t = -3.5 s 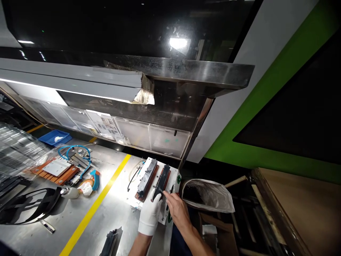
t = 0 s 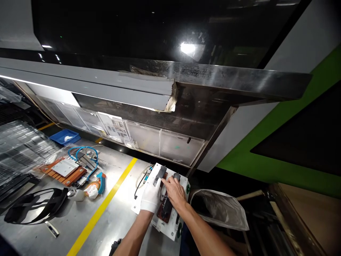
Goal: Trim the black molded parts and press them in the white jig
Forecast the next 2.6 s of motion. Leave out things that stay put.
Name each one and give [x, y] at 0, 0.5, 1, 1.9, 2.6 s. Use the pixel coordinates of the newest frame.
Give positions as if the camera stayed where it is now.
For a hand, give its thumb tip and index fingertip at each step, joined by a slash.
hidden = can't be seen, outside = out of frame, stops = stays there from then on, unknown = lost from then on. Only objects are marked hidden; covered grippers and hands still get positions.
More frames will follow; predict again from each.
right hand: [167, 185]/[161, 181] [168, 183]/[161, 180] [169, 182]/[162, 177] [163, 201]/[156, 195] [163, 198]/[156, 192]

